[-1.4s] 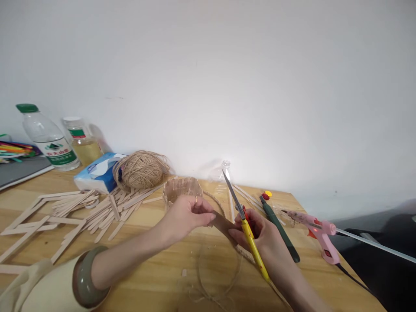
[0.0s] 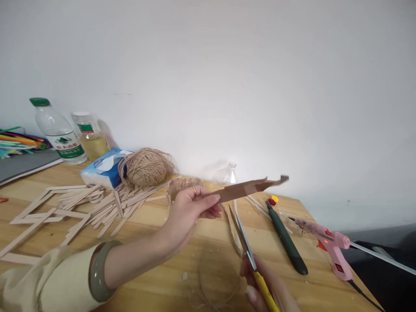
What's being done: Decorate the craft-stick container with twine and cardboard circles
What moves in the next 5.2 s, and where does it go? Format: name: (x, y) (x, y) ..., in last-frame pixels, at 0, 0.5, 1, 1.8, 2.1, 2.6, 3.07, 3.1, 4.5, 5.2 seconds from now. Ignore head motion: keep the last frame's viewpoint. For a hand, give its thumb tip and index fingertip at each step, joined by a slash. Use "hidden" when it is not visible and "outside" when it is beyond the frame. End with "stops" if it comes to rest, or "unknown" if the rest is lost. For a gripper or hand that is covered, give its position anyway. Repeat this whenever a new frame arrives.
scissors with red and yellow handles: (286, 247) (249, 254) (251, 256) (277, 240) (283, 239) (290, 238) (281, 244) (281, 244) (255, 246) (241, 253)
long brown cardboard strip: (246, 188) (258, 205) (259, 208) (205, 241) stops
small brown cardboard piece: hidden hidden hidden (239, 256) (235, 256) (234, 234) (229, 241) (228, 241) (224, 226) (218, 215)
left hand: (221, 194)/(216, 202) (230, 213)/(225, 222) (233, 217)/(229, 227) (245, 257)/(239, 257) (240, 245)/(238, 258) (238, 239)/(228, 237) (231, 229)/(227, 233) (231, 228)/(228, 232) (226, 218)/(221, 219) (220, 216)/(216, 207)

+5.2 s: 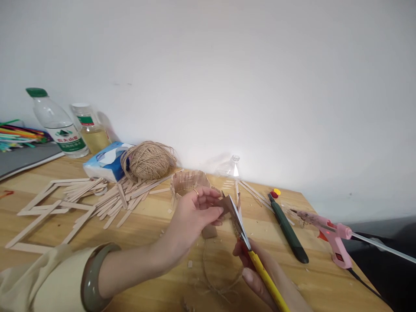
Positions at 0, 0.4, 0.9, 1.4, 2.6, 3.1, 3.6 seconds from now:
small brown cardboard piece: (224, 206) (225, 210) (227, 210) (228, 211) (229, 214) (230, 213) (226, 214)
left hand: (226, 208)/(222, 199) (227, 211)/(223, 204) (230, 212)/(225, 207) (231, 210)/(226, 213) (232, 212)/(228, 214) (231, 214)/(225, 216) (230, 214)/(222, 217)
right hand: (239, 270)/(234, 258) (238, 266)/(234, 261) (242, 267)/(241, 272) (243, 264)/(248, 273) (249, 277)/(238, 273) (238, 272)/(230, 262) unknown

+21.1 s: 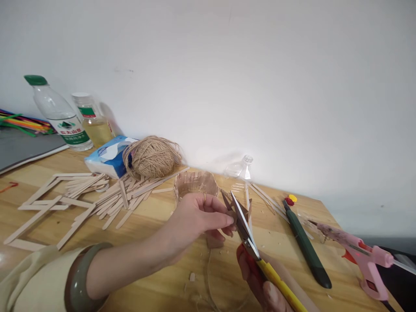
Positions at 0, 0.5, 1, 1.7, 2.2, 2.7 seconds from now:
left hand: (235, 220)/(229, 222) (236, 220)/(230, 221) (232, 214)/(225, 213) (234, 213)/(228, 217) (234, 216)/(228, 219) (235, 211)/(228, 212)

